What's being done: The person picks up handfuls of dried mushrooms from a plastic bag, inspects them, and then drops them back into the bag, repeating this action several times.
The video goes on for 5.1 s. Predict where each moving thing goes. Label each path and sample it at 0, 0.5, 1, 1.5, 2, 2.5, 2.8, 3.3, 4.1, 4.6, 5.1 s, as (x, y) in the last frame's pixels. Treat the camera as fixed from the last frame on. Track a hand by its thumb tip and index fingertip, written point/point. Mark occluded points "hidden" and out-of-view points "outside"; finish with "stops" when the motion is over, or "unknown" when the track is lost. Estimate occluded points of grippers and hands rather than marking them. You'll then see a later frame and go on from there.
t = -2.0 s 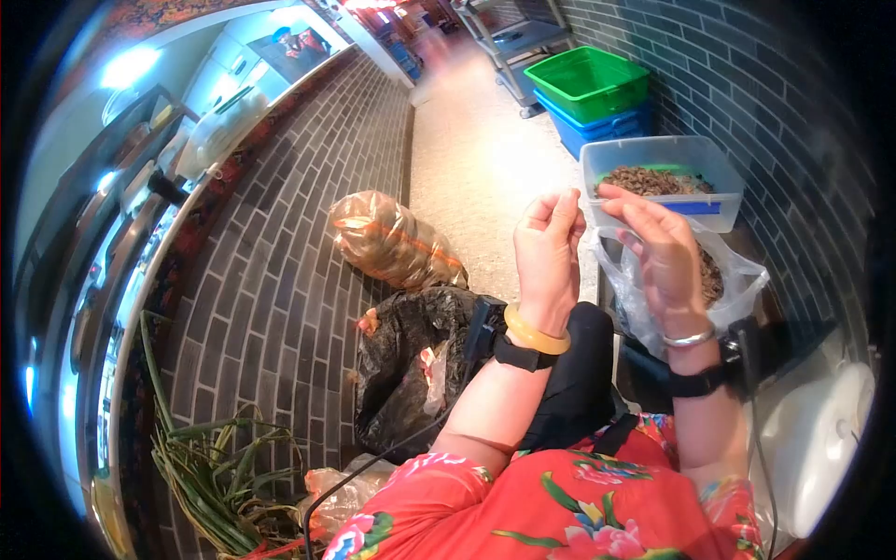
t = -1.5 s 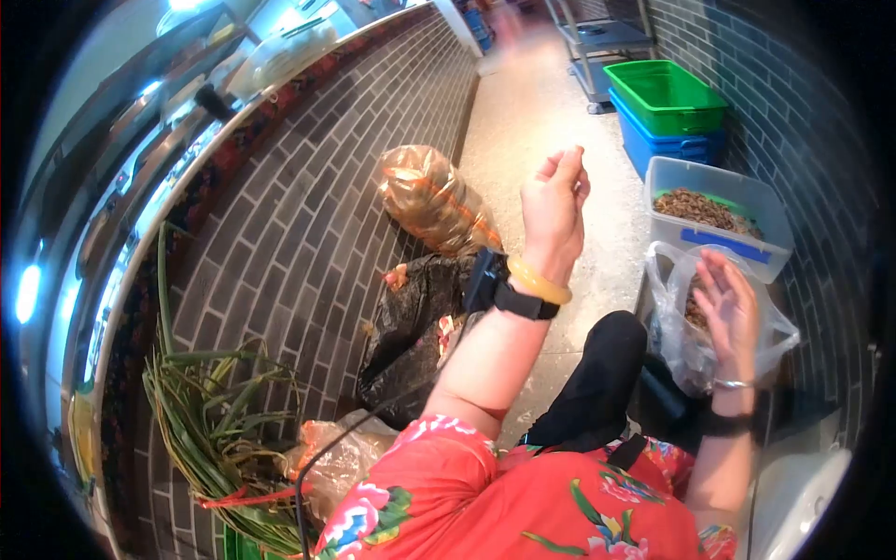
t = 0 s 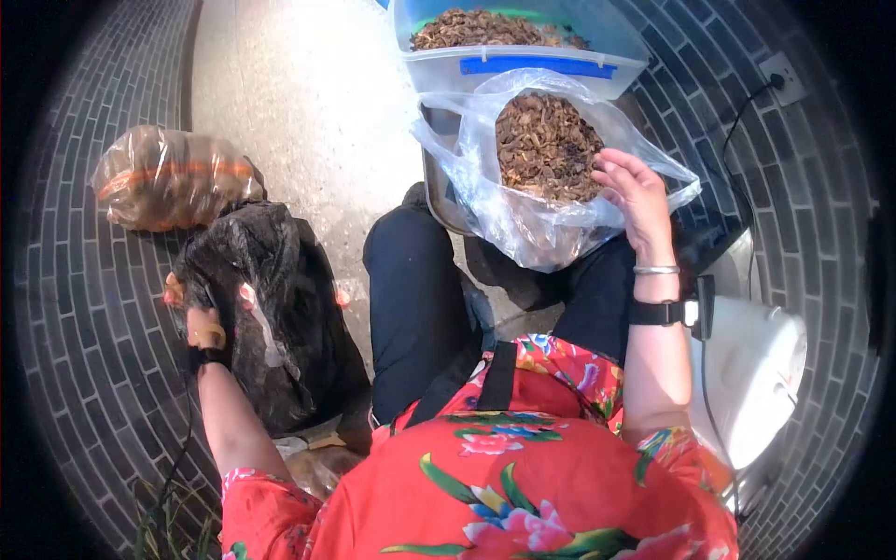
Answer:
handful of dried mushrooms: hidden hidden hidden hidden hidden hidden hidden (554, 130) (555, 115) stops
left hand: (214, 311)/(205, 309) (417, 59)/(381, 35) (414, 46)/(402, 42) (482, 58)/(470, 37) (566, 112)/(555, 108) (573, 122)/(564, 117) (570, 114)/(561, 116) (525, 109)/(536, 113) (526, 93)/(554, 91) (530, 95)/(563, 97) (528, 90)/(565, 93)
right hand: (610, 163)/(603, 154) (529, 123)/(534, 104) (494, 139)/(494, 103) (503, 173)/(501, 137) (503, 168)/(499, 121) (508, 175)/(503, 134) (509, 167)/(503, 133) (556, 115)/(561, 99) (589, 65)/(560, 70) (577, 78)/(558, 74) (590, 73)/(561, 69)

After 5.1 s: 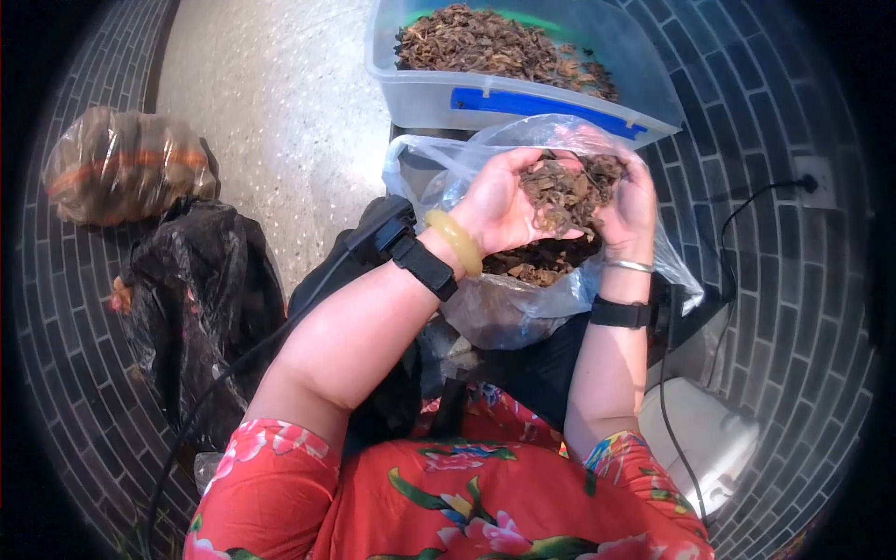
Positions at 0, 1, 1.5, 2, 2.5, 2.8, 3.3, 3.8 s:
right hand: (620, 144)/(584, 128) (619, 148)/(583, 125) (622, 148)/(582, 125) (571, 171)/(567, 135) (598, 156)/(581, 134) (606, 160)/(585, 136) (622, 155)/(595, 129) (653, 161)/(570, 128)

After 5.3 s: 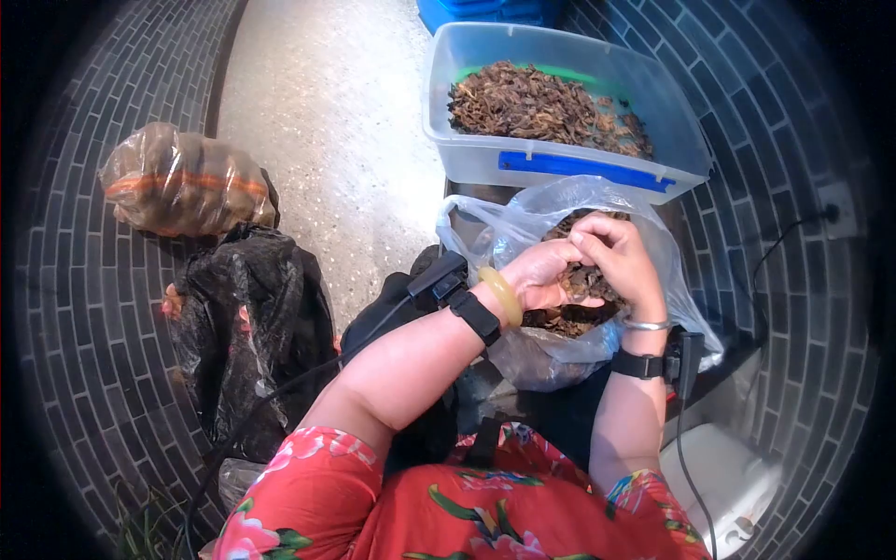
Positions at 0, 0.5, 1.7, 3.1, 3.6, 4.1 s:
left hand: (594, 249)/(608, 250) (597, 264)/(614, 264) (481, 77)/(477, 73) (569, 235)/(575, 224) (546, 210)/(562, 207) (531, 195)/(547, 196)
right hand: (574, 239)/(574, 244) (585, 250)/(582, 247) (600, 230)/(602, 217) (565, 237)/(574, 211) (568, 250)/(571, 216) (579, 257)/(583, 231)

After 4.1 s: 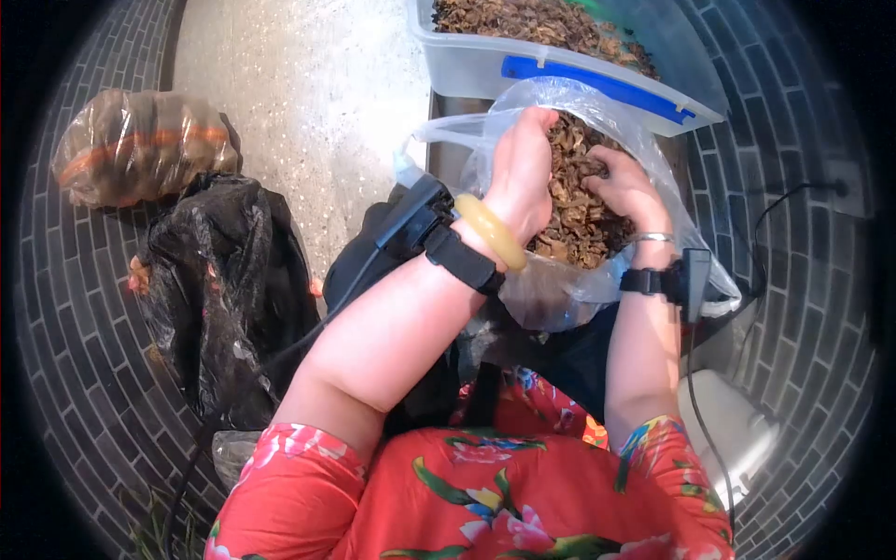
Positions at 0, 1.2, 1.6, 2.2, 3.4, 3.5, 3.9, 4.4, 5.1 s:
handful of dried mushrooms: (568, 165) (602, 181) (601, 182) (607, 192) (613, 185) (613, 185) (615, 188) (609, 182) (603, 187)
left hand: (547, 107)/(562, 112) (587, 144)/(633, 160) (584, 143)/(631, 161) (587, 153)/(626, 164) (590, 144)/(635, 156) (591, 145)/(637, 158) (590, 143)/(636, 163) (588, 147)/(629, 161) (585, 145)/(628, 157)
right hand: (588, 184)/(590, 157) (688, 128)/(626, 129) (690, 128)/(627, 127) (605, 178)/(595, 149) (658, 157)/(637, 133) (662, 158)/(639, 136) (664, 165)/(635, 145) (690, 140)/(630, 135) (725, 139)/(651, 124)

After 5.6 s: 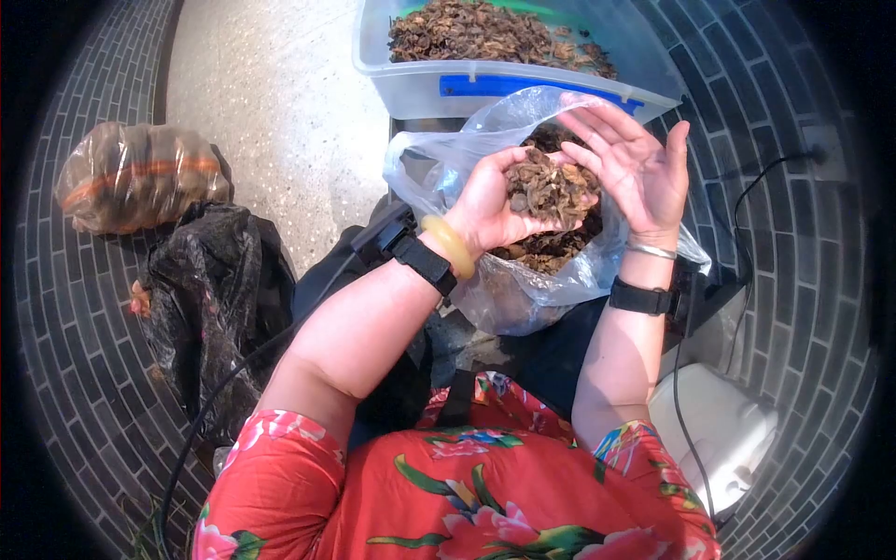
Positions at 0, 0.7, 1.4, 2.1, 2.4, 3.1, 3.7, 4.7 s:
right hand: (689, 121)/(592, 103) (671, 117)/(595, 109) (649, 105)/(588, 102) (563, 160)/(568, 137) (545, 195)/(553, 154) (511, 286)/(511, 217) (532, 205)/(548, 155) (519, 223)/(539, 144)

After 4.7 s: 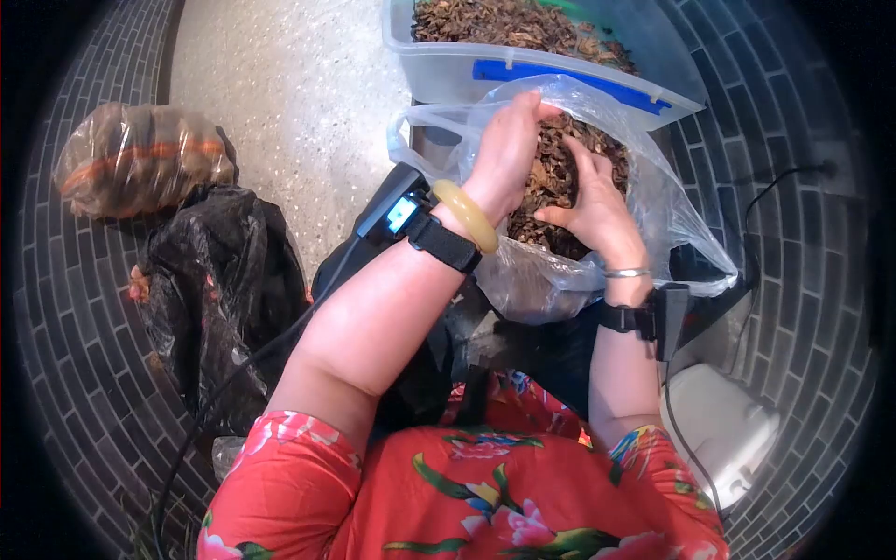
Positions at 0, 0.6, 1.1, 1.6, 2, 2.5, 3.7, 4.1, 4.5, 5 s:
handful of dried mushrooms: (552, 165) (539, 160) (574, 183) (586, 188) (586, 190) (588, 187) (589, 181) (587, 174) stops
left hand: (533, 94)/(554, 109) (510, 94)/(539, 108) (551, 139)/(591, 157) (566, 140)/(616, 162) (568, 135)/(620, 163) (571, 139)/(615, 148) (566, 136)/(617, 148) stops
right hand: (546, 217)/(570, 137) (569, 171)/(563, 147) (613, 173)/(596, 147) (631, 142)/(610, 128) (613, 138)/(589, 123) (615, 151)/(597, 126) (600, 145)/(592, 146) (587, 179)/(580, 132) stops

